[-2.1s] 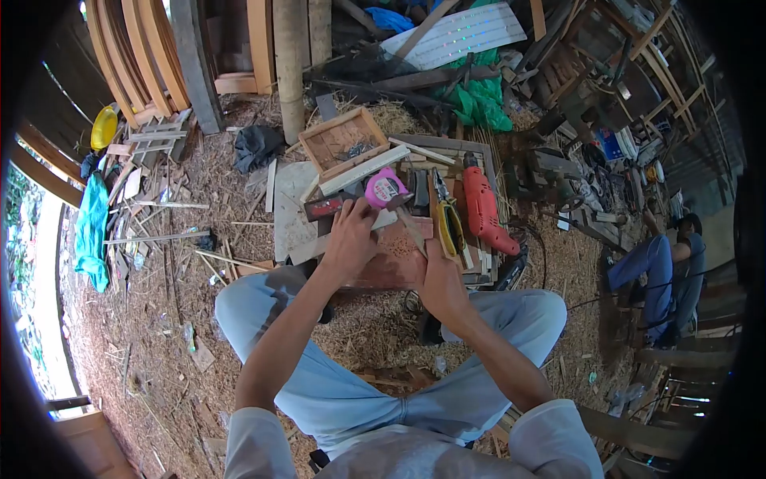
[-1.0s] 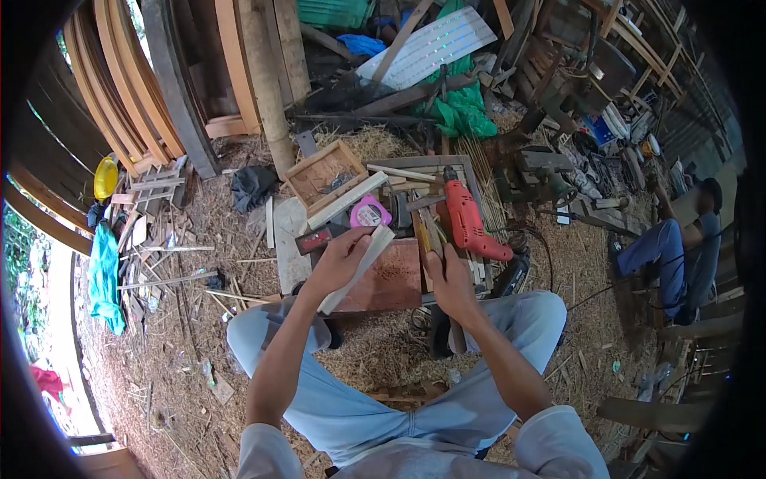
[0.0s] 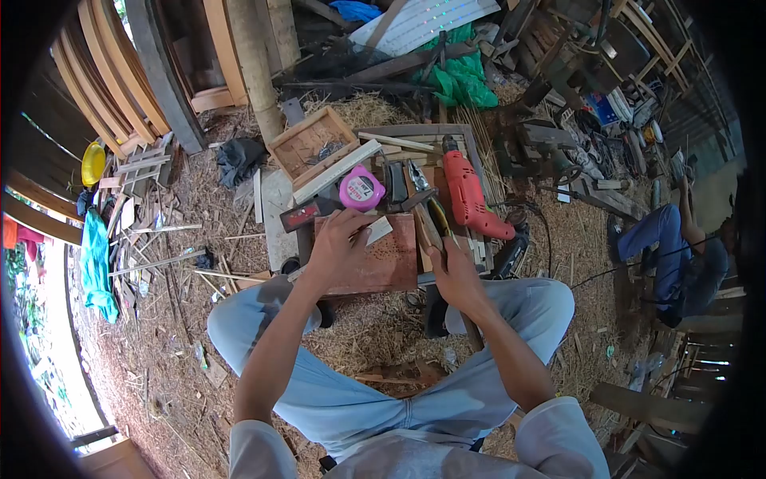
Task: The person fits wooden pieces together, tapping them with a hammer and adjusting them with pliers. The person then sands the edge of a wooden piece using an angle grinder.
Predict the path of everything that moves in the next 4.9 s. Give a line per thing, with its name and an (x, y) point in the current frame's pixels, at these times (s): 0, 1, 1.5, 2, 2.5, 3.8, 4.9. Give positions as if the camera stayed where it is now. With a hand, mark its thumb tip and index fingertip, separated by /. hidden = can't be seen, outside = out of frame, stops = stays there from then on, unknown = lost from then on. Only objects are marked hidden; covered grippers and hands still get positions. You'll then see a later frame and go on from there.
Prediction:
wooden-handled hammer: (434, 239) (455, 228) (494, 217) (498, 218) (458, 223) (423, 220) (425, 243)
pale wooden strip piece: (357, 242) (399, 245) (430, 245) (412, 204) (400, 231) (390, 262) (361, 236)
left hand: (365, 231)/(374, 213) (392, 243)/(404, 227) (398, 282)/(403, 262) (344, 210)/(339, 184) (368, 224)/(365, 204) (381, 211)/(371, 192) (351, 242)/(354, 225)
right hand: (432, 245)/(443, 250) (425, 228)/(439, 217) (471, 203)/(479, 197) (476, 203)/(487, 196) (425, 244)/(440, 206) (389, 225)/(411, 212) (429, 250)/(431, 234)

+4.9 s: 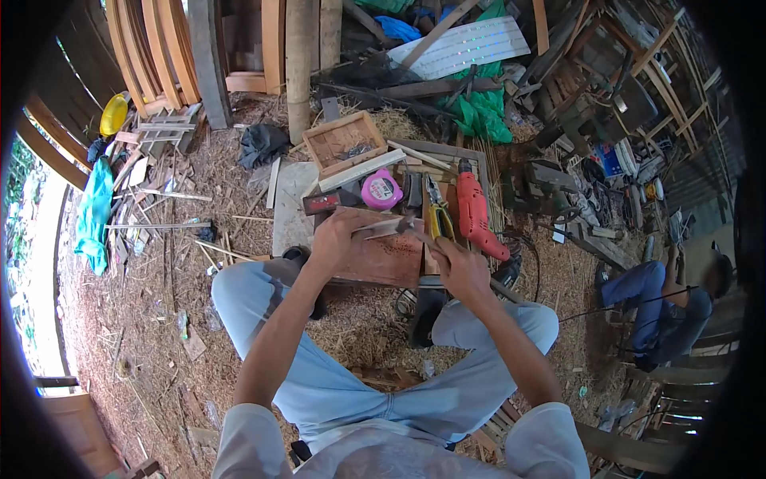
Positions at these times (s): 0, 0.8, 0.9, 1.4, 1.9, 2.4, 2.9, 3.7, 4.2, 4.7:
wooden-handled hammer: (433, 245) (449, 233) (453, 230) (471, 232) (469, 236) (464, 222) (449, 211) stops
pale wooden strip piece: (377, 229) (384, 226) (386, 222) (410, 251) (418, 250) (424, 234) (411, 256) (412, 265) (409, 266) (410, 260)
left hand: (367, 233)/(373, 218) (370, 227)/(377, 213) (369, 225)/(375, 211) (400, 249)/(408, 236) (414, 256)/(429, 231) (424, 233)/(435, 209) (416, 217)/(418, 198) (421, 208)/(420, 205) (421, 210)/(419, 207) (423, 217)/(421, 204)
right hand: (436, 252)/(439, 238) (448, 239)/(455, 230) (444, 234)/(449, 231) (442, 246)/(447, 216) (435, 251)/(446, 219) (427, 230)/(439, 212) (419, 203)/(428, 204) (431, 206)/(433, 213) (430, 207)/(430, 215) (430, 206)/(425, 208)

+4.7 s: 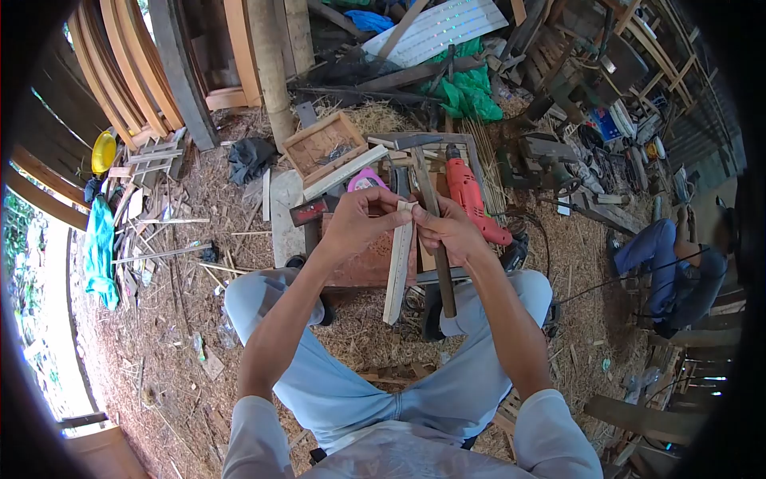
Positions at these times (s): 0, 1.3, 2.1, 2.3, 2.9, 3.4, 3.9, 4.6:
wooden-handled hammer: (432, 208) (459, 214) (433, 205) (428, 205) (421, 197) (426, 195) (409, 187) (420, 177)
pale wooden strip piece: (399, 262) (417, 233) (376, 252) (376, 244) stops
left hand: (407, 215)/(405, 201) (406, 241)/(398, 205) (408, 214)/(406, 196) (385, 189)/(380, 175) (335, 144)/(332, 141) (330, 137)/(329, 137) (346, 141)/(346, 133) (355, 145)/(351, 141)
right hand: (413, 203)/(409, 206) (429, 231)/(427, 208) (416, 205)/(420, 200) (416, 199)/(425, 198) (408, 196)/(412, 199) (414, 195)/(417, 197) (397, 186)/(402, 190) (403, 173)/(403, 179)

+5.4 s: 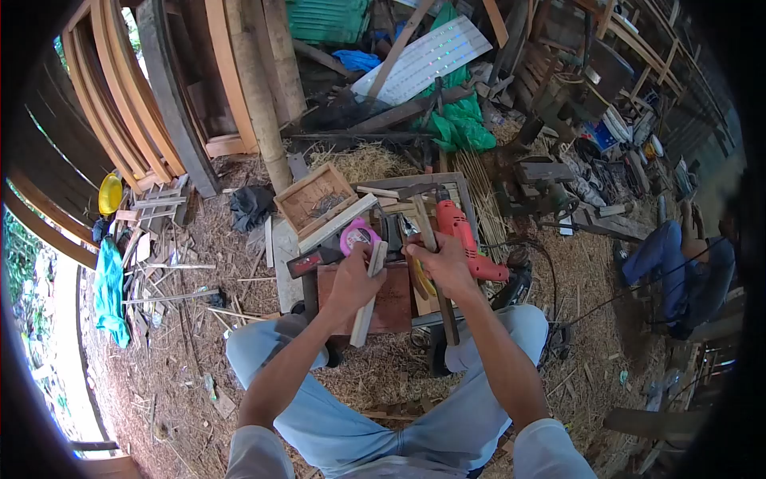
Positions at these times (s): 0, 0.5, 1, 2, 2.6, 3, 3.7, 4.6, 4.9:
wooden-handled hammer: (430, 242) (424, 245) (418, 252) (405, 253) (404, 268) (410, 277) (410, 270) stops
pale wooden strip piece: (369, 293) (363, 277) (362, 284) (345, 287) (340, 281) stops
left hand: (380, 266)/(367, 247) (374, 272)/(373, 252) (374, 274)/(376, 256) (385, 277)/(385, 264) (372, 260)/(374, 254) (372, 289)/(374, 280) (380, 280)/(381, 274) stops
right hand: (410, 241)/(411, 241) (414, 247)/(414, 251) (408, 257)/(411, 256) (395, 269)/(404, 259) (392, 289)/(403, 271) (399, 291)/(411, 273) (395, 280)/(407, 268) stops

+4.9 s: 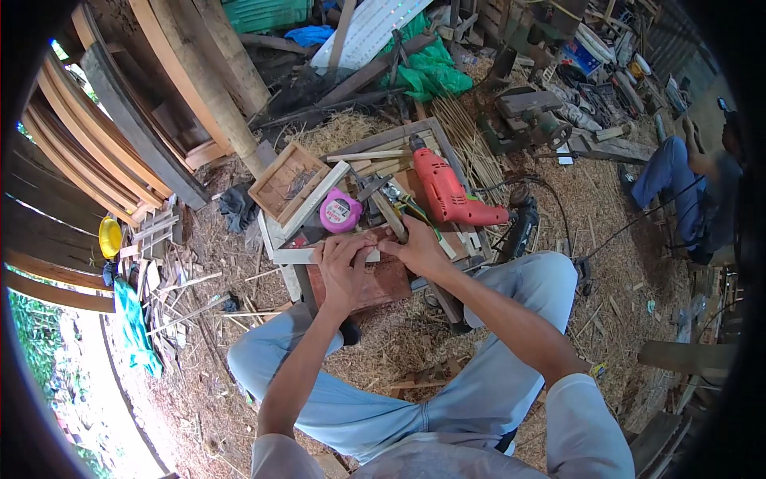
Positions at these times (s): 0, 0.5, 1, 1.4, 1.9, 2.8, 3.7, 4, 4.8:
wooden-handled hammer: (397, 229) (398, 228) (400, 229) (412, 264) (411, 263) (410, 265) (404, 260) (404, 260) (420, 249)
right hand: (381, 244)/(392, 227) (382, 243)/(394, 229) (395, 235)/(405, 228) (414, 272)/(423, 263) (414, 272)/(421, 258) (412, 273)/(421, 260) (416, 273)/(422, 261) (416, 271)/(424, 259) (417, 253)/(430, 248)

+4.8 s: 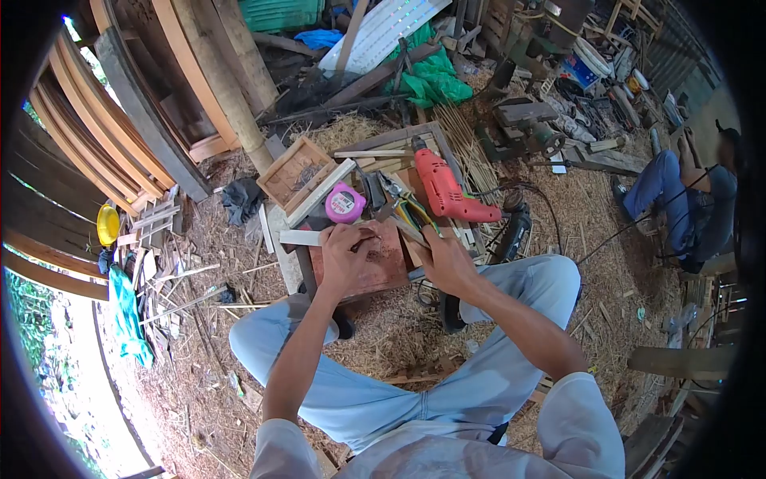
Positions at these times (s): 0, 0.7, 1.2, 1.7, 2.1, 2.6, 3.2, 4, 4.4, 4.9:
wooden-handled hammer: (419, 238) (413, 244) (404, 247) (403, 242) (404, 246) (402, 247) (401, 245) (426, 213) (419, 215) (422, 207)
pale wooden strip piece: (329, 239) (328, 240) (327, 240) (326, 240) (328, 240) (328, 240) (327, 240) (377, 231) (375, 245) (379, 225)
left hand: (373, 240)/(369, 235) (373, 237)/(367, 235) (371, 240)/(366, 235) (373, 239)/(367, 235) (374, 241)/(368, 238) (377, 238)/(368, 235) (374, 238)/(367, 236) (361, 232)/(376, 222) (364, 210)/(369, 201) (388, 235)/(374, 214)
right hand: (416, 242)/(428, 238) (412, 252)/(420, 243) (409, 255)/(417, 248) (407, 252)/(416, 247) (410, 254)/(419, 248) (409, 253)/(416, 244) (411, 255)/(418, 245) (382, 242)/(392, 208) (383, 231)/(389, 214) (400, 210)/(389, 198)

